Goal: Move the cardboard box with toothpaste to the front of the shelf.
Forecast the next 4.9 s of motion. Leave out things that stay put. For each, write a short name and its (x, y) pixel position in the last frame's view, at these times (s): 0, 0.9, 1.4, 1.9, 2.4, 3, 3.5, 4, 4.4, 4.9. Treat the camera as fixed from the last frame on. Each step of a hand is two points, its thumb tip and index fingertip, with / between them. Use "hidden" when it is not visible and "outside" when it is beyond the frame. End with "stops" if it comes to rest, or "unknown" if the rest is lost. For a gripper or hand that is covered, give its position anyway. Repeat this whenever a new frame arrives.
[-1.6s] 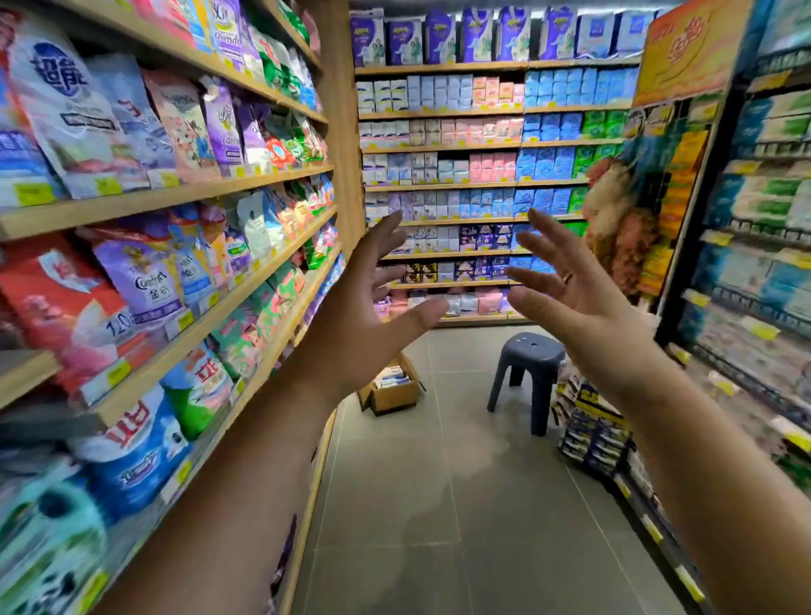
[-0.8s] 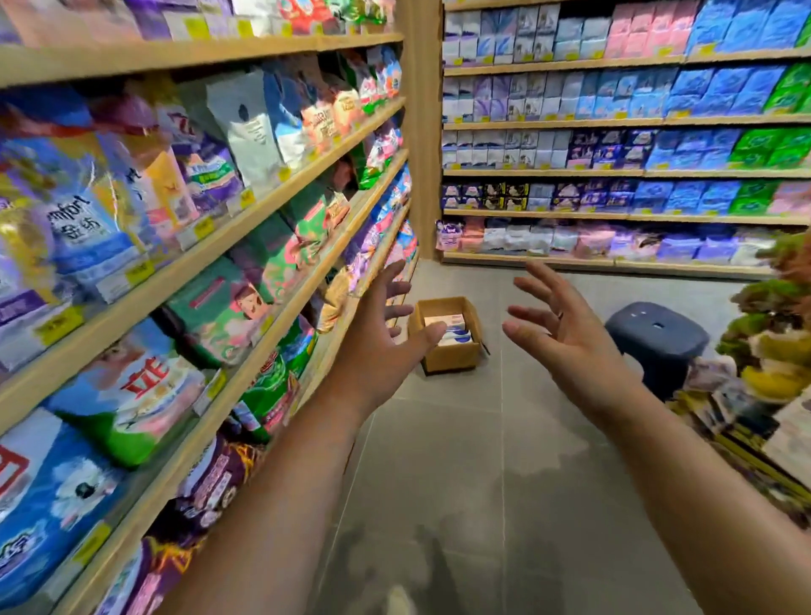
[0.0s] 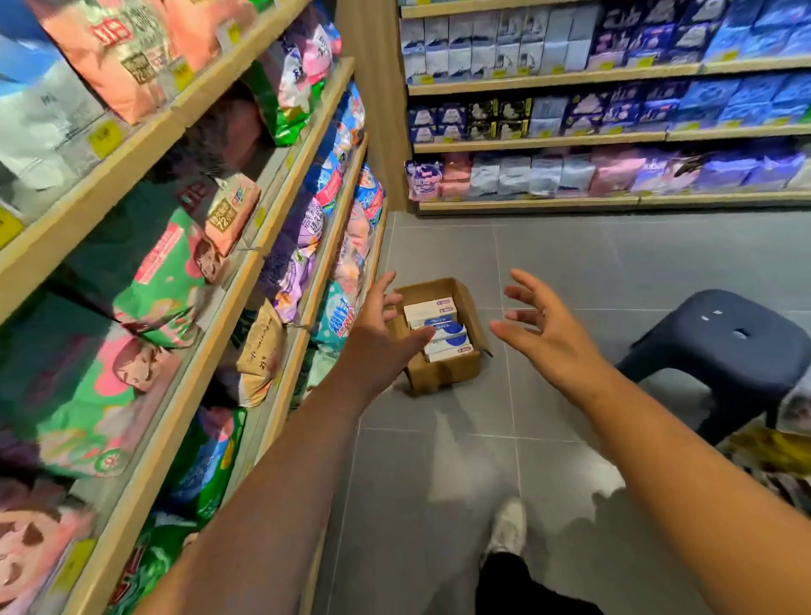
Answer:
open cardboard box: (438, 335) (438, 335) (438, 335) (436, 328) (445, 299) (502, 257) (628, 386) outside outside hidden
white toothpaste box with blue circle: (445, 337) (445, 337) (445, 337) (444, 334) (454, 305) (508, 265) (632, 401) outside outside hidden
white toothpaste box with blue circle: (447, 345) (447, 345) (447, 345) (445, 342) (453, 313) (495, 274) (598, 409) outside outside hidden
white toothpaste box with purple logo and red flower: (449, 351) (449, 351) (449, 351) (448, 346) (455, 317) (487, 276) (579, 410) outside outside hidden
white toothpaste box with purple logo and red flower: (451, 356) (451, 356) (451, 356) (447, 350) (453, 321) (476, 281) (555, 410) outside outside hidden
left hand: (434, 326)/(395, 269) (406, 264)/(396, 249) (409, 324)/(396, 308) (401, 333)/(400, 309) (402, 294)/(409, 269) (457, 207)/(469, 182) (596, 295)/(649, 264) outside unknown
right hand: (493, 317)/(512, 266) (448, 258)/(456, 241) (454, 317)/(457, 298) (465, 318)/(457, 303) (482, 290)/(478, 275) (554, 259)/(564, 234) (713, 467)/(766, 427) outside unknown

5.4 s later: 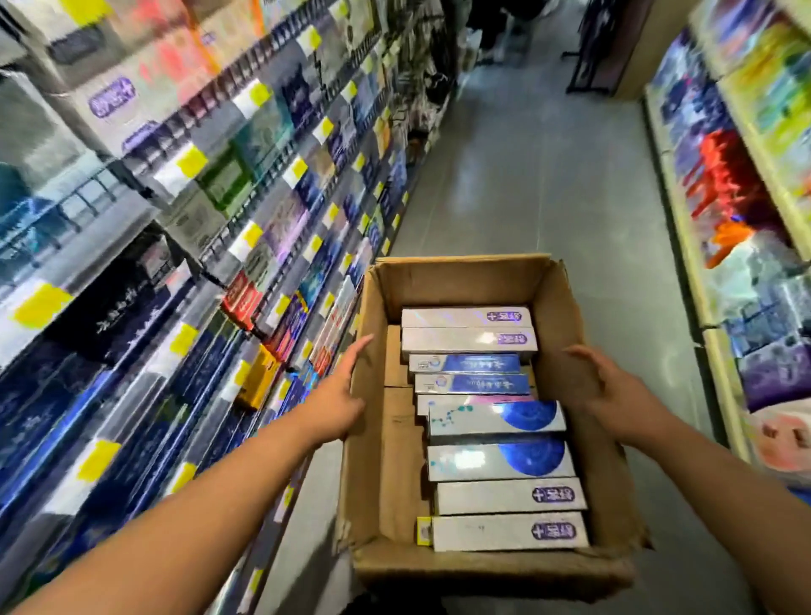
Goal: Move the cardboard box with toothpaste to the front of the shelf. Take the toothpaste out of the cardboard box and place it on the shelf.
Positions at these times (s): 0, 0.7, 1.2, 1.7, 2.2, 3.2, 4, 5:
open cardboard box: (479, 425) (466, 158) (455, 151) (447, 204) (447, 243) (435, 247) stops
white toothpaste box with blue circle: (495, 417) (473, 223) (462, 210) (453, 250) (453, 282) (450, 293) (449, 273) (427, 140)
white toothpaste box with blue circle: (501, 459) (472, 247) (460, 224) (451, 261) (451, 292) (450, 304) (447, 289) (434, 162)
white toothpaste box with purple logo and red flower: (509, 496) (475, 252) (461, 228) (451, 266) (451, 297) (450, 313) stops
white toothpaste box with purple logo and red flower: (509, 531) (472, 264) (458, 235) (448, 273) (449, 303) (448, 322) stops
left hand: (356, 404)/(376, 334) (396, 217)/(408, 170) (399, 215)/(411, 185) (404, 246)/(414, 227) (412, 279)/(418, 260) (436, 305)/(434, 289) (436, 287)/(435, 283) (412, 148)/(409, 144)
right hand: (576, 403)/(559, 350) (520, 213)/(516, 193) (498, 204)/(494, 192) (484, 253)/(483, 240) (478, 284)/(478, 272) (465, 296)/(462, 288) (457, 279)/(462, 273) (438, 141)/(439, 143)

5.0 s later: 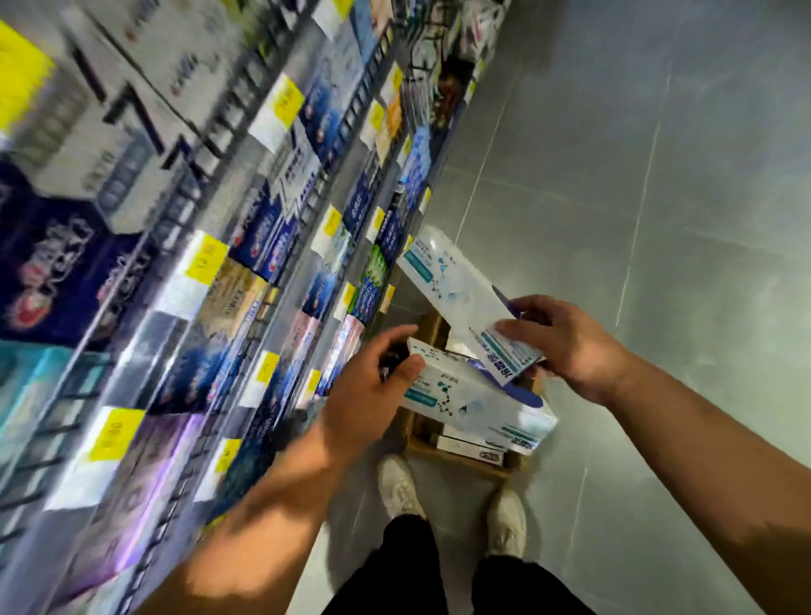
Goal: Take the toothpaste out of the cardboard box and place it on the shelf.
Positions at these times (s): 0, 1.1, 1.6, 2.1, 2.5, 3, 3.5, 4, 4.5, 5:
white toothpaste box with blue circle: (479, 399) outside outside hidden hidden hidden hidden hidden hidden hidden
left hand: (423, 358)/(418, 328) outside unknown
right hand: (498, 328)/(497, 313) outside unknown

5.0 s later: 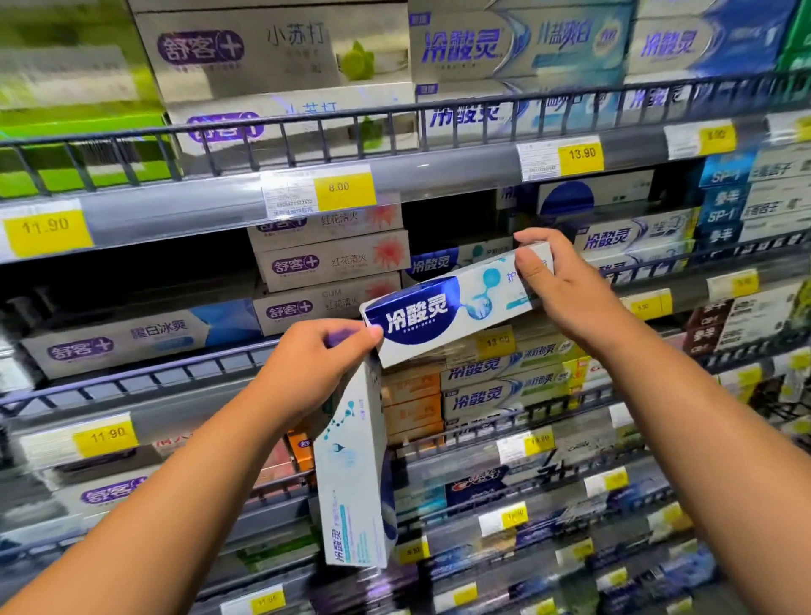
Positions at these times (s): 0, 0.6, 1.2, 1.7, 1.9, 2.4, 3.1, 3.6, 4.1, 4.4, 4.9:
white toothpaste box with blue circle: (459, 303) (482, 241) (476, 282) stops
white toothpaste box with blue circle: (352, 457) (413, 399) (410, 415) (413, 413) (419, 409) (372, 394) (466, 239) (468, 244) stops
left hand: (378, 323)/(388, 337) (417, 249)/(413, 279) (431, 279)/(402, 300) (427, 262)/(408, 294) (427, 260)/(432, 288) (392, 295)/(413, 331) (381, 264)/(367, 229) (398, 256)/(394, 262) (409, 274)/(393, 282) (410, 281)/(398, 273) (550, 388)/(541, 343)
right hand: (516, 251)/(513, 237) (526, 230)/(544, 207) (509, 268)/(525, 248) (498, 276)/(505, 229) (438, 339)/(418, 262) (434, 359)/(416, 296) (504, 229)/(552, 185) (497, 230)/(549, 208) (502, 240)/(543, 226) (509, 248)/(559, 213) (574, 352)/(604, 314)

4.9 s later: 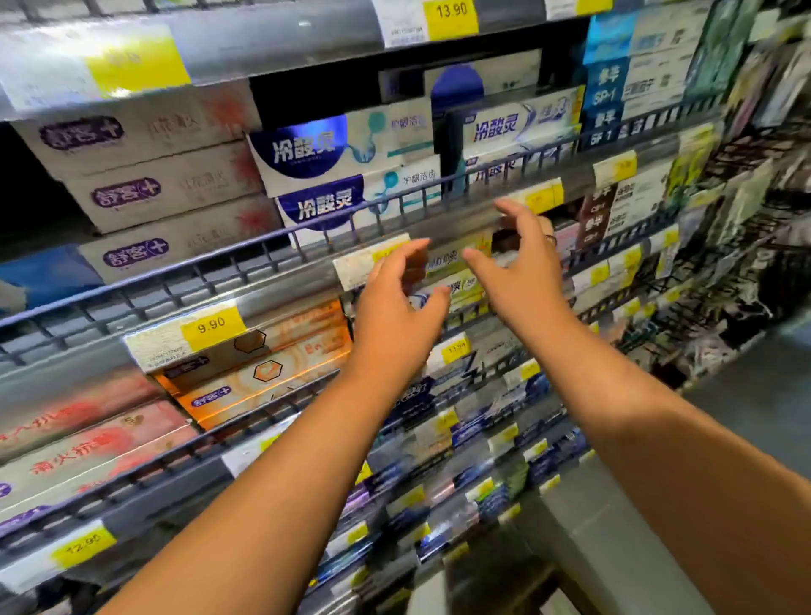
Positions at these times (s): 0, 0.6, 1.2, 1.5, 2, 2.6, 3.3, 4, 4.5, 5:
white toothpaste box with purple logo and red flower: hidden outside outside outside outside outside outside outside outside (522, 575)
white toothpaste box with purple logo and red flower: hidden outside outside outside outside outside outside outside outside (499, 612)
left hand: (448, 290)/(435, 245) (540, 495)/(539, 468) outside/(526, 595) outside outside outside outside outside outside outside/(473, 561)
right hand: (470, 250)/(496, 206) (569, 500)/(600, 473) outside outside outside outside outside outside outside (543, 597)/(542, 573)

